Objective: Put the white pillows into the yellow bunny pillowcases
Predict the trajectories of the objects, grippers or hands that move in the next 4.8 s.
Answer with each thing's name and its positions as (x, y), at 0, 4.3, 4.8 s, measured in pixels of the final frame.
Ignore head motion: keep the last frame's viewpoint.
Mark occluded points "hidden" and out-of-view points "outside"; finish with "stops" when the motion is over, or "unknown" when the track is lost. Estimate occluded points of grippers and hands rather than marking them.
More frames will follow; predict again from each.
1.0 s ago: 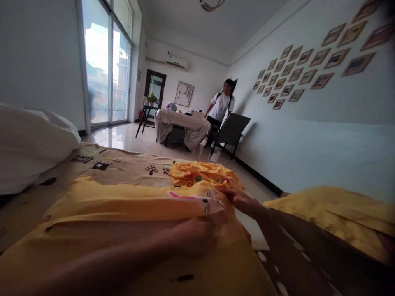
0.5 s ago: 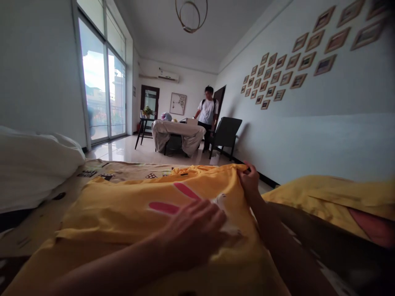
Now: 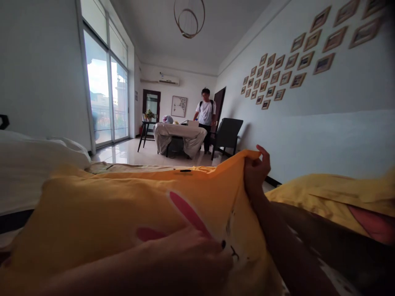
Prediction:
yellow bunny pillowcase with white pillow inside: (145, 222) (89, 223) (103, 218)

